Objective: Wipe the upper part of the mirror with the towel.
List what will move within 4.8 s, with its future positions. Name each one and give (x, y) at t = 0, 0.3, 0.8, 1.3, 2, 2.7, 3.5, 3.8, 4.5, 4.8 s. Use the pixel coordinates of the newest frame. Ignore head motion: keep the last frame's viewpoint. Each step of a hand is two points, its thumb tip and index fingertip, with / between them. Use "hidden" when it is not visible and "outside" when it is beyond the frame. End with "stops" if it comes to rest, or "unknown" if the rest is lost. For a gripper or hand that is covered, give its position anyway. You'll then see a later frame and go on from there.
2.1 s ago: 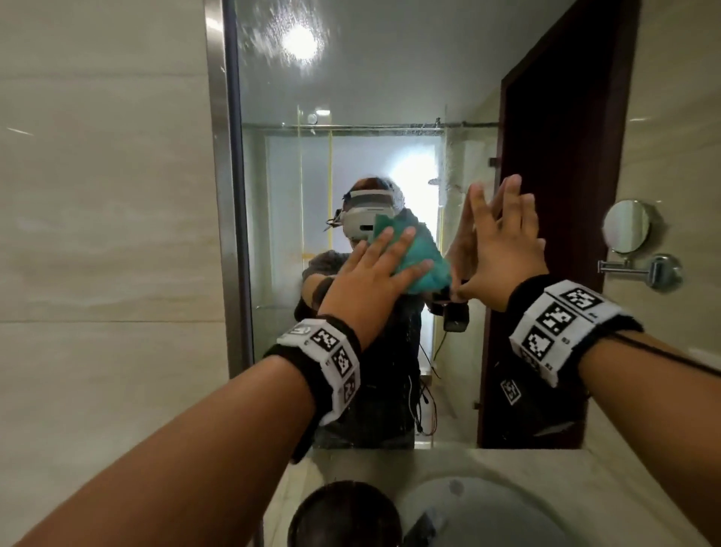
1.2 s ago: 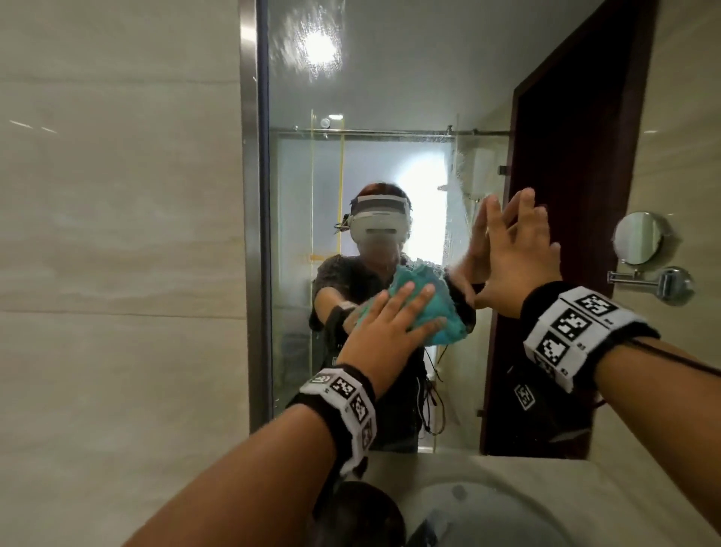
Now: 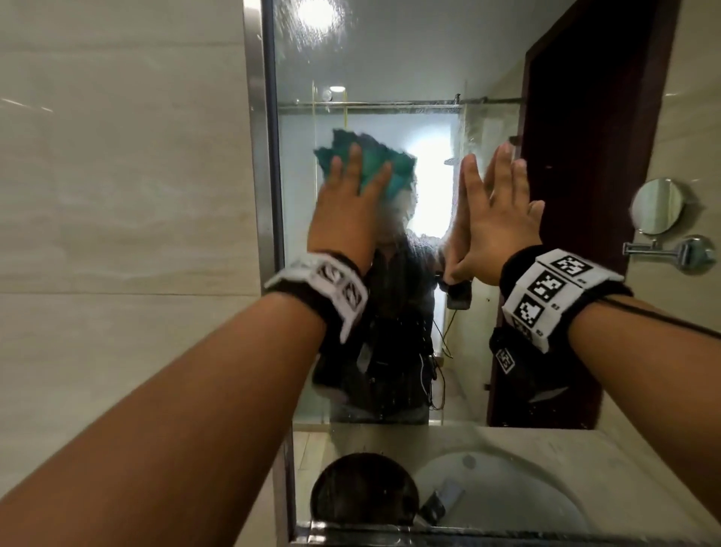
teal towel: (363, 168) (407, 260) (420, 251) (427, 245) (368, 173) (326, 254) (347, 289) (337, 229) (350, 315) (364, 227)
left hand: (363, 215)/(389, 154) (401, 302)/(440, 255) (426, 287)/(454, 236) (429, 286)/(463, 233) (368, 223)/(388, 162) (314, 301)/(342, 247) (363, 317)/(375, 286) (347, 264)/(360, 227) (340, 358)/(373, 327) (375, 262)/(395, 229)
right hand: (446, 284)/(470, 155) (451, 262)/(472, 154) (444, 268)/(471, 154) (446, 275)/(470, 158) (447, 290)/(470, 157) (398, 287)/(412, 175) (399, 284)/(413, 175) (398, 287)/(414, 175) (409, 280)/(421, 179) (448, 314)/(458, 212)

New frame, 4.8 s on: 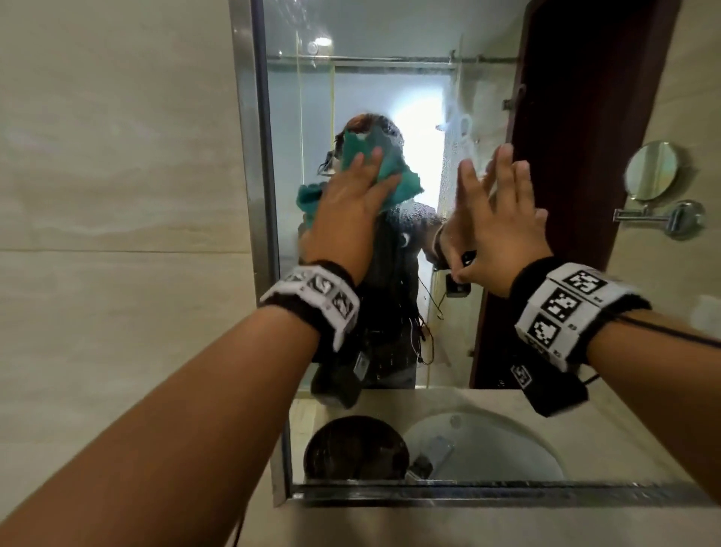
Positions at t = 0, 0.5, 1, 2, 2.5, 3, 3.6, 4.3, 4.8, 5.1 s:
teal towel: (363, 178) (392, 181) (414, 207) (326, 211) (311, 207) (310, 229) (312, 212) (376, 279) (312, 258) (323, 362)
left hand: (374, 217)/(396, 181) (403, 218)/(426, 181) (418, 247)/(445, 214) (337, 253)/(354, 216) (329, 244)/(342, 208) (308, 265)/(332, 234) (325, 247)/(340, 207) (382, 314)/(404, 285) (319, 292)/(335, 262) (309, 408)/(345, 378)
right hand: (450, 273)/(466, 161) (453, 278)/(471, 161) (469, 303)/(495, 192) (394, 285)/(399, 182) (393, 287)/(399, 183) (393, 290)/(399, 184) (391, 297)/(402, 188) (424, 310)/(428, 231) stops

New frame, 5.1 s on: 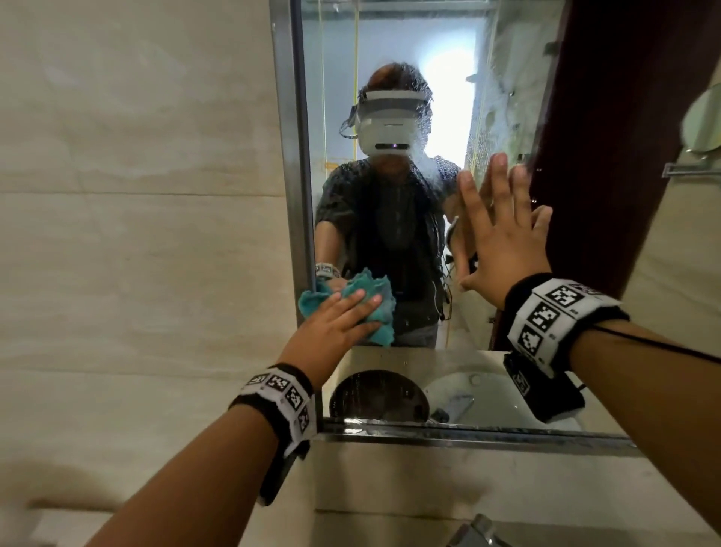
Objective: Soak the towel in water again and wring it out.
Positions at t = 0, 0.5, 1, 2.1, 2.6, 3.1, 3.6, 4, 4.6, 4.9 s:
teal towel: (354, 308) (379, 323) (426, 382) (401, 403) (397, 390) (353, 265) (373, 277) (381, 324) (360, 332) (344, 281)
left hand: (340, 351)/(375, 323) (361, 334)/(383, 307) (410, 388)/(429, 339) (371, 398)/(364, 338) (409, 406)/(399, 336) (350, 292)/(358, 251) (363, 304)/(389, 278) (367, 375)/(399, 329) (373, 374)/(375, 334) (343, 321)/(357, 273)
right hand: (458, 259)/(469, 172) (423, 337)/(421, 287) (450, 363)/(428, 341) (410, 398)/(424, 381) (403, 400)/(396, 372) (460, 291)/(464, 231) (424, 298)/(435, 216) (423, 298)/(437, 218) (406, 357)/(436, 277) (408, 358)/(438, 279)

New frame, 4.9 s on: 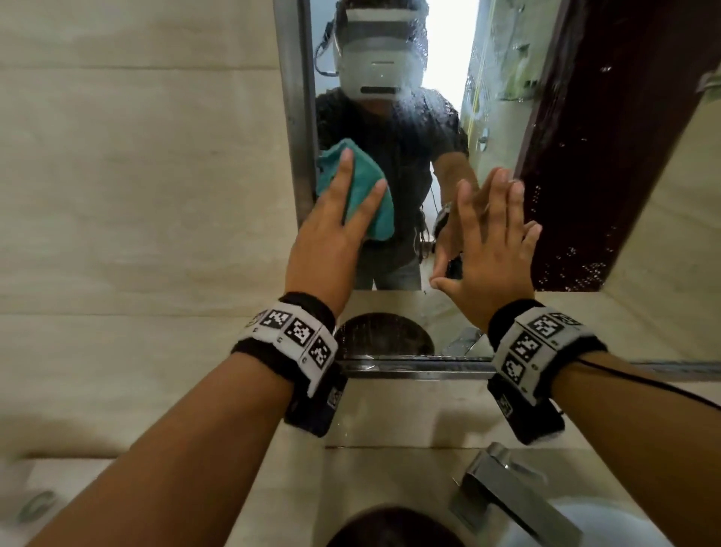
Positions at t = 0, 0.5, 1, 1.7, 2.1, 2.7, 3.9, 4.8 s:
teal towel: (355, 191) (356, 177) (342, 211) (343, 293) (357, 247) (351, 295) (414, 247) (372, 308)
left hand: (354, 243)/(373, 177) (356, 235)/(377, 173) (325, 267)/(359, 216) (317, 354)/(359, 304) (355, 294)/(379, 245) (334, 346)/(367, 309) (402, 304)/(438, 263) (343, 359)/(386, 327)
right hand: (428, 285)/(470, 187) (431, 285)/(470, 193) (430, 282)/(468, 190) (427, 281)/(469, 189) (429, 279)/(468, 194) (422, 323)/(432, 247) (464, 303)/(501, 221) (457, 322)/(455, 259)

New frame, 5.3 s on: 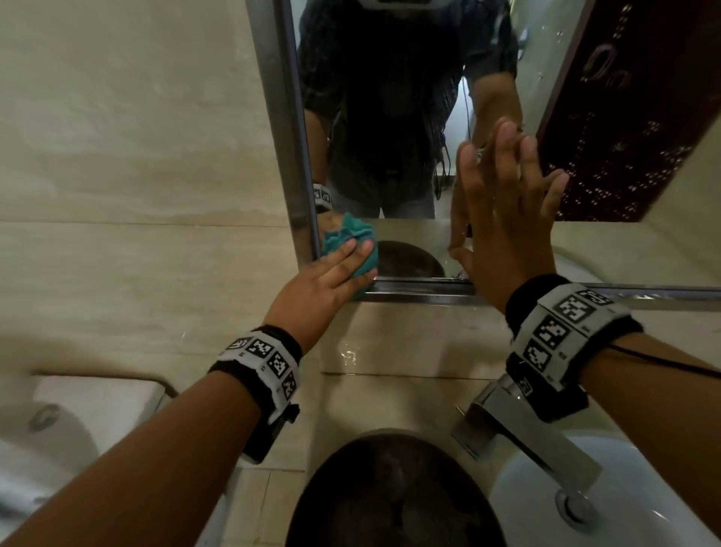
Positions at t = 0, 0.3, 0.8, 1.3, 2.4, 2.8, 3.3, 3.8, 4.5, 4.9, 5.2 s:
teal towel: (350, 248) (392, 247) (381, 218) (415, 232) (448, 166) (453, 211) (491, 150) (490, 176) (490, 190) (468, 261) (459, 231)
left hand: (324, 306)/(367, 269) (376, 303)/(414, 272) (361, 273)/(399, 236) (400, 291)/(443, 252) (434, 227)/(479, 177) (422, 266)/(467, 238) (456, 212)/(507, 181) (460, 249)/(504, 221) (468, 252)/(505, 218) (445, 314)/(482, 289) (441, 283)/(485, 253)
right hand: (466, 233)/(476, 149) (465, 228)/(476, 148) (462, 235)/(475, 147) (471, 234)/(483, 148) (500, 239)/(525, 138) (513, 230)/(542, 124) (535, 214)/(583, 101) (542, 228)/(597, 98) (539, 218)/(609, 112) (510, 236)/(570, 143) (513, 235)/(568, 143)

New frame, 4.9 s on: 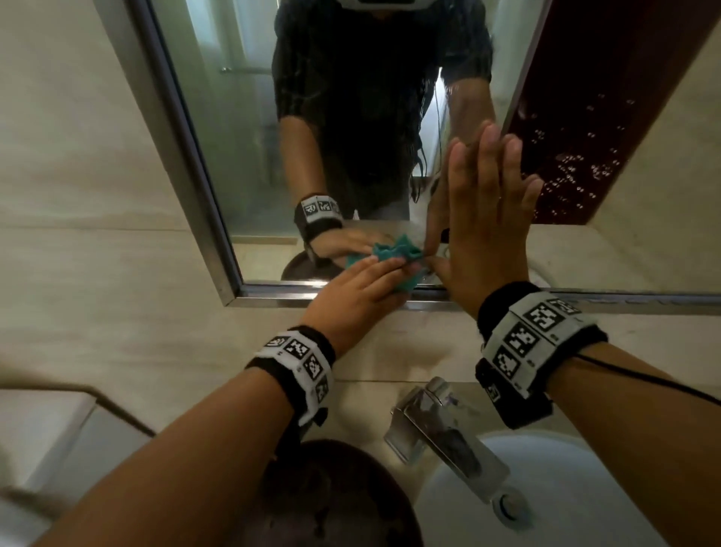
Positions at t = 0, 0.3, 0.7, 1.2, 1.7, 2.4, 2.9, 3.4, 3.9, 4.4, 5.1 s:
teal towel: (391, 265) (376, 236) (353, 257) (362, 266) (377, 268) (370, 332) (441, 360) (500, 372) (531, 365) (510, 410) (489, 385)
left hand: (368, 319)/(403, 294) (361, 288)/(400, 258) (323, 310)/(367, 277) (346, 317)/(384, 284) (357, 295)/(391, 240) (333, 378)/(305, 248) (425, 368)/(410, 347) (483, 390)/(479, 395) (535, 415)/(433, 306) (490, 361)/(448, 265) (487, 372)/(440, 309)
right hand: (427, 241)/(468, 149) (430, 239)/(465, 150) (424, 252)/(463, 151) (423, 257)/(465, 155) (449, 267)/(440, 215) (395, 364)/(404, 344) (478, 340)/(494, 343) (510, 386)/(554, 387) (579, 274)/(552, 285) (557, 395)/(529, 294) (518, 345)/(492, 339)

